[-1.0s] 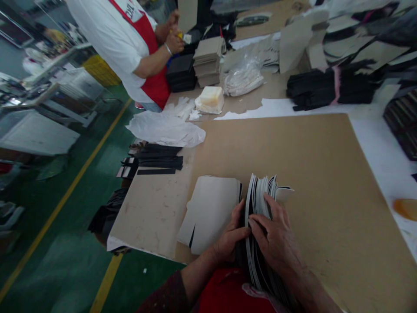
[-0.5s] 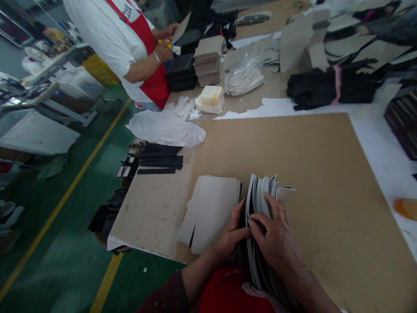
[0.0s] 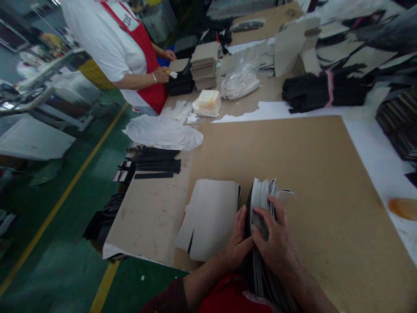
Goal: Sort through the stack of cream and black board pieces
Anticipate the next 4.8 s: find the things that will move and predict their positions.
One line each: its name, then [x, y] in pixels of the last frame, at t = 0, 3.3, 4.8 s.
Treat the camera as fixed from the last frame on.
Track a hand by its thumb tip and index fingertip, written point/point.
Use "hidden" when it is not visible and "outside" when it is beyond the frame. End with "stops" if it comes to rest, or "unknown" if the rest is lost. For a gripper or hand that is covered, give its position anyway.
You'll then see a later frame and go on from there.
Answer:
stack of cream and black board pieces: [210, 217] hidden [214, 225]

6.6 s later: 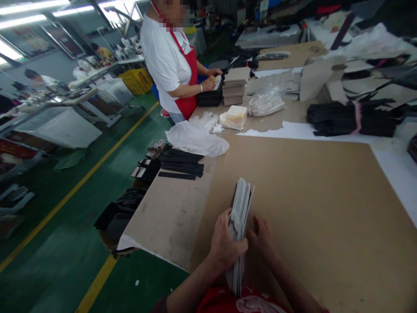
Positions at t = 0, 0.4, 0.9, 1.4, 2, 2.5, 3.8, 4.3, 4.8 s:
left hand: [243, 241]/[233, 211] [247, 237]/[231, 208] [247, 229]/[233, 207] [242, 239]/[233, 207] [242, 236]/[234, 207] [241, 238]/[233, 208] [243, 238]/[231, 208] stops
right hand: [246, 226]/[248, 216] [250, 226]/[246, 220] [249, 221]/[248, 213] [248, 224]/[247, 214] [245, 226]/[248, 213] [255, 232]/[248, 223] [243, 228]/[242, 226] [242, 228]/[242, 226] [251, 230]/[246, 215]

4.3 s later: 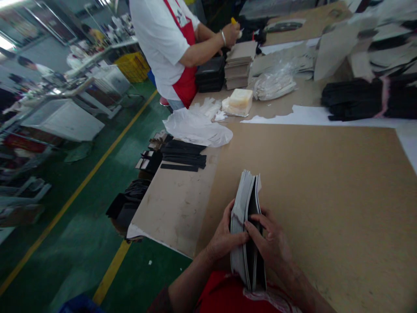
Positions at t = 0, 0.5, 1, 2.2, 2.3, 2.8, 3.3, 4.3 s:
left hand: [250, 236]/[235, 202] [250, 236]/[236, 201] [246, 233]/[236, 202] [244, 230]/[237, 203] stops
right hand: [247, 223]/[247, 220] [256, 225]/[251, 210] [249, 223]/[246, 220] [254, 225]/[246, 218] [251, 224]/[245, 218] [245, 224]/[245, 219] [247, 223]/[246, 219] [244, 222]/[244, 219]

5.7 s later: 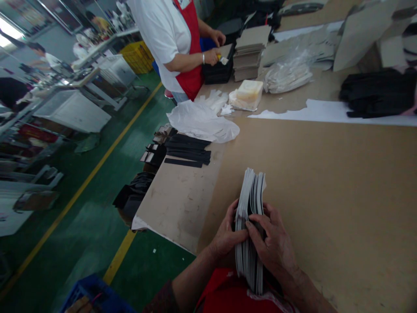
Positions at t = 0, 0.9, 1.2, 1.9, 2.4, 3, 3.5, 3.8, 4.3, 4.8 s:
left hand: [251, 233]/[240, 201] [252, 234]/[240, 201] [252, 234]/[239, 201] [252, 239]/[241, 201] [252, 239]/[241, 201] [252, 244]/[241, 201] [243, 234]/[241, 202] stops

